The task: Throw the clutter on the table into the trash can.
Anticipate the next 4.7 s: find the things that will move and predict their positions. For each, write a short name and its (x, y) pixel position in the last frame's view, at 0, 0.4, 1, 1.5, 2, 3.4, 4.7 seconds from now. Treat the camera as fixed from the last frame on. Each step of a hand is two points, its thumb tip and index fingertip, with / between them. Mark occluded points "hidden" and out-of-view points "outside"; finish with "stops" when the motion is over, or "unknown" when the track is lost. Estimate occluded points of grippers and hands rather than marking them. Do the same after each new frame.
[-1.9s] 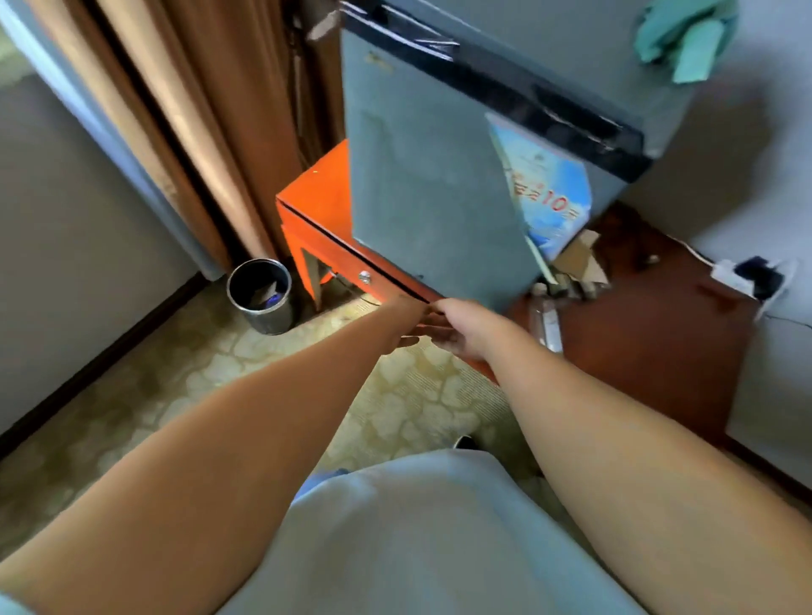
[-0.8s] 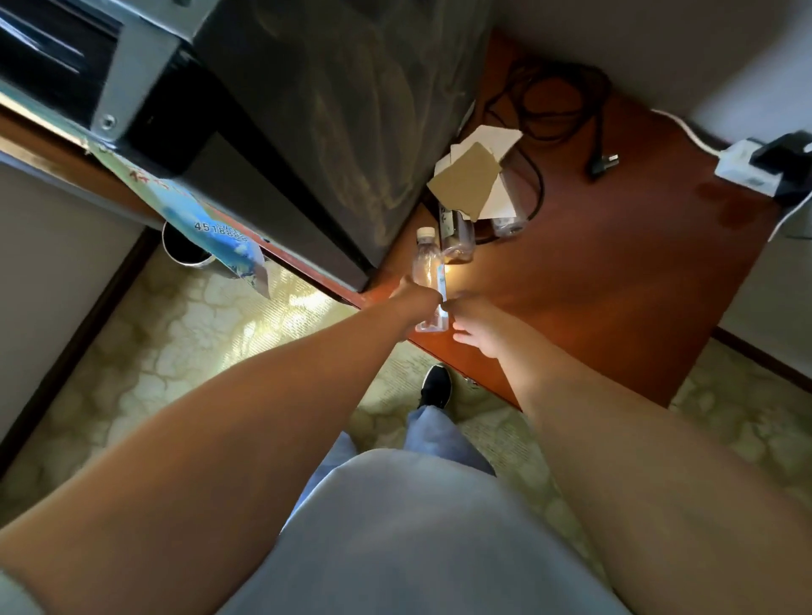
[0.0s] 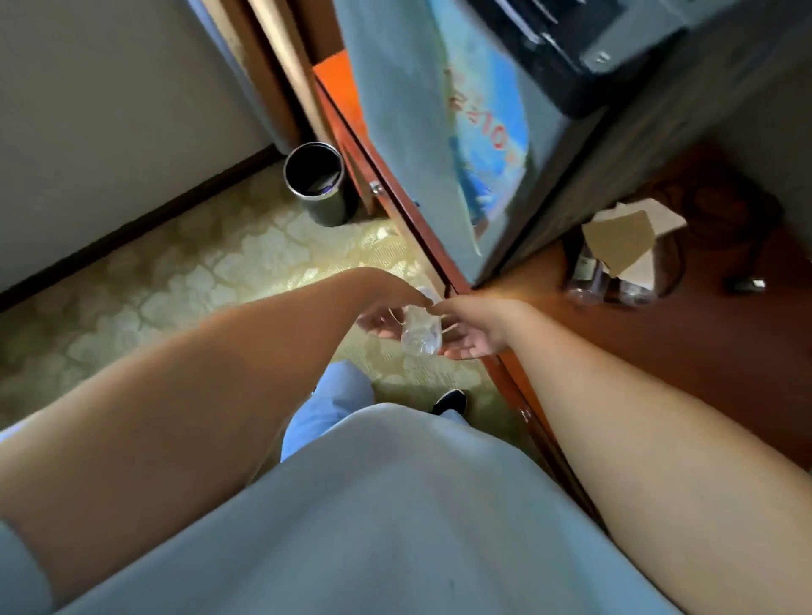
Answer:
clear plastic bottle: (421, 330) (371, 258) (331, 214) (311, 177) stops
cardboard and paper scraps: (628, 240) (628, 240) (628, 240) (628, 240) (628, 240) (628, 240) (643, 228)
left hand: (431, 308)/(403, 325) (334, 234)/(327, 256) (249, 132)/(255, 147) (240, 106)/(244, 116) (264, 121)/(271, 132) (595, 312)/(579, 318) (594, 238)/(587, 248)
right hand: (423, 313)/(432, 328) (326, 241)/(332, 249) (252, 129)/(252, 140) (258, 106)/(266, 111) (270, 119)/(272, 124) (603, 336)/(592, 332) (632, 280)/(641, 270)

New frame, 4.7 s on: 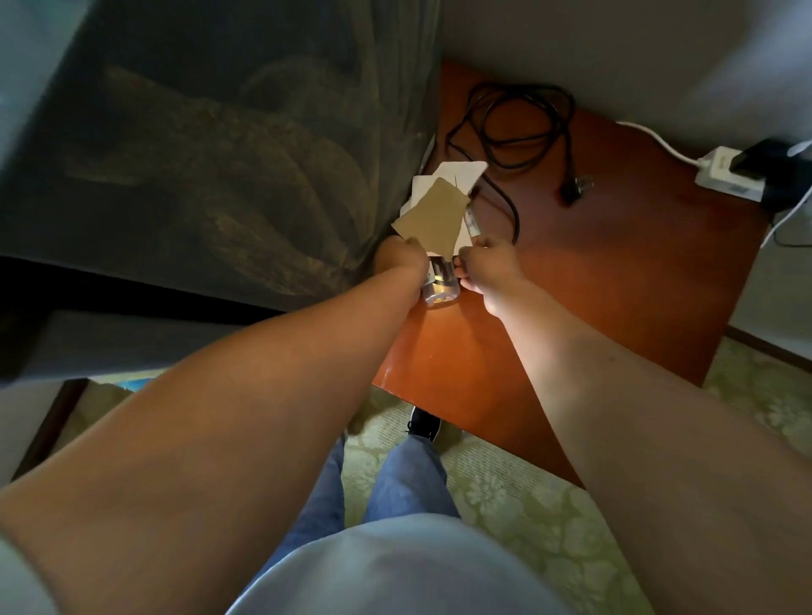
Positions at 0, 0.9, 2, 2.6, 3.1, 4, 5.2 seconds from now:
cardboard and paper scraps: (439, 212) (445, 201) (452, 316) (335, 394) (205, 373) (169, 306) (178, 289)
left hand: (409, 241)/(414, 248) (426, 232)/(422, 235) (410, 339)/(410, 343) (280, 448)/(276, 436) (116, 453)/(122, 449) (55, 328)/(49, 327) (76, 323)/(90, 322)
right hand: (466, 262)/(465, 251) (455, 209)/(461, 207) (465, 341)/(465, 330) (311, 445)/(313, 441) (148, 427)/(151, 405) (89, 308)/(95, 302) (87, 309)/(98, 310)

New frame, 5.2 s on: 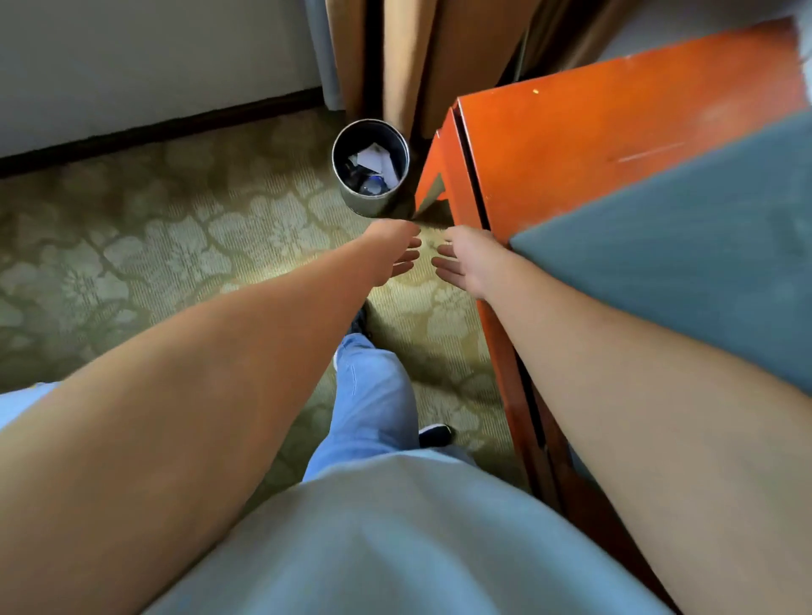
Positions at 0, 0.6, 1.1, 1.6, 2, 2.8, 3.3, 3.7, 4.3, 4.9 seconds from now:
clear bottle with white and teal label: (725, 480) (725, 480) (725, 480) (725, 480) (686, 448) (529, 477) (445, 344) (407, 266) (380, 167) (380, 167)
left hand: (418, 233)/(419, 236) (537, 465)/(548, 469) (669, 577)/(667, 584) (748, 560)/(720, 540) (719, 539)/(699, 516) (614, 601)/outside (476, 474)/(459, 485) (387, 315)/(381, 324) (339, 159)/(330, 162) (435, 267)/(427, 271)
right hand: (443, 236)/(440, 238) (550, 471)/(532, 459) (680, 570)/(661, 553) (734, 551)/(731, 532) (712, 532)/(704, 516) outside/(601, 613) (475, 498)/(474, 496) (393, 328)/(396, 332) (353, 161)/(372, 168) (435, 275)/(436, 275)

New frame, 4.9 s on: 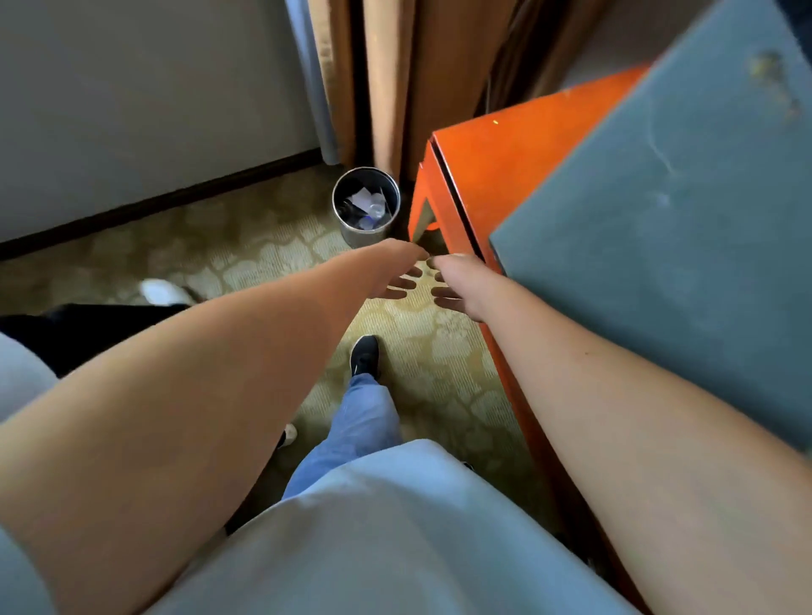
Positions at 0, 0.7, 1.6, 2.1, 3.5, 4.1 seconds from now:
clear bottle with white and orange label: (763, 445) (763, 445) (777, 450) (736, 483) (426, 299) (370, 185)
left hand: (428, 256)/(422, 264) (654, 546)/(659, 560) (788, 496)/(772, 489) (750, 513)/(731, 507) (428, 298)/(424, 320) (368, 177)/(370, 193)
right hand: (429, 262)/(430, 266) (645, 545)/(631, 540) (784, 492)/(800, 476) (726, 515)/(715, 498) (426, 313)/(430, 318) (370, 180)/(370, 190)

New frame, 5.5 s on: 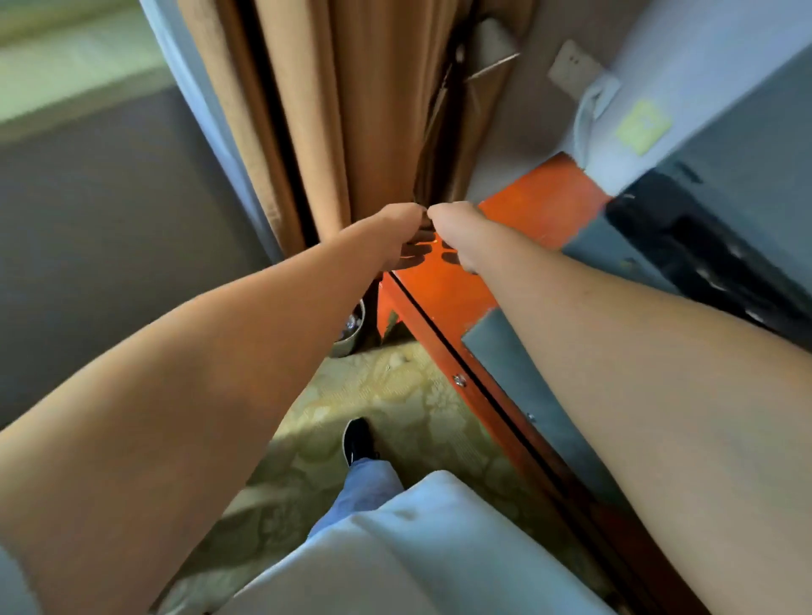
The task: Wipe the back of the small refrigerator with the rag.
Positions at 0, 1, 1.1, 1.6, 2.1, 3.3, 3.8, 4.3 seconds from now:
left hand: (427, 225)/(433, 231) outside outside outside outside outside outside outside
right hand: (434, 218)/(428, 221) outside outside outside outside outside outside outside

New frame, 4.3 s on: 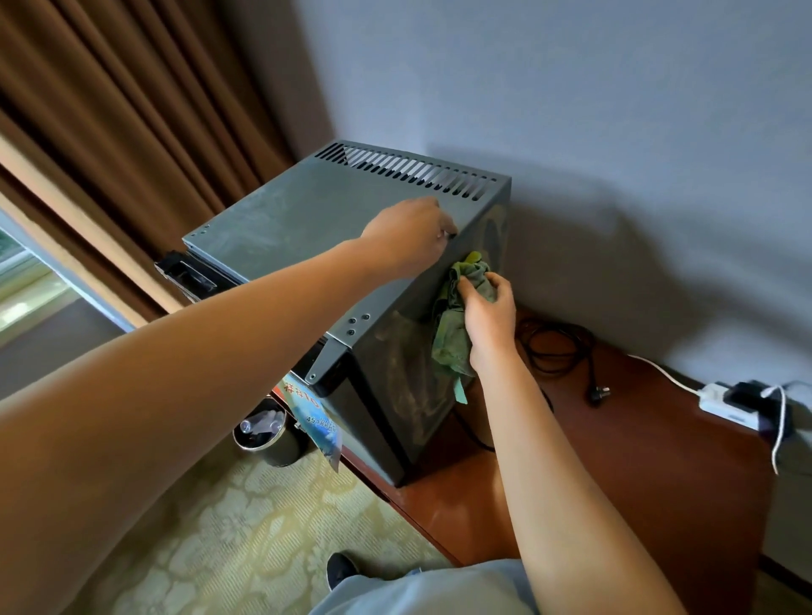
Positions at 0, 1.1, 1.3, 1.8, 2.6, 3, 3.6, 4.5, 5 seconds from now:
green rag: (458, 318) (486, 262) (495, 253) (493, 267) (495, 248) (484, 256) (485, 279) (499, 255) (509, 247)
left hand: (444, 226)/(456, 224) (464, 200)/(475, 199) (462, 195)/(474, 196) (461, 201)/(475, 198) (459, 214)/(468, 214) (457, 214)/(468, 213) (457, 215)/(480, 198) (469, 213)/(480, 204) (473, 211)/(482, 201)
right hand: (462, 275)/(479, 270) (489, 226)/(501, 221) (503, 221)/(514, 216) (501, 236)/(512, 235) (504, 223)/(512, 211) (488, 224)/(498, 221) (496, 251)/(504, 248) (511, 229)/(503, 228) (514, 224)/(506, 232)

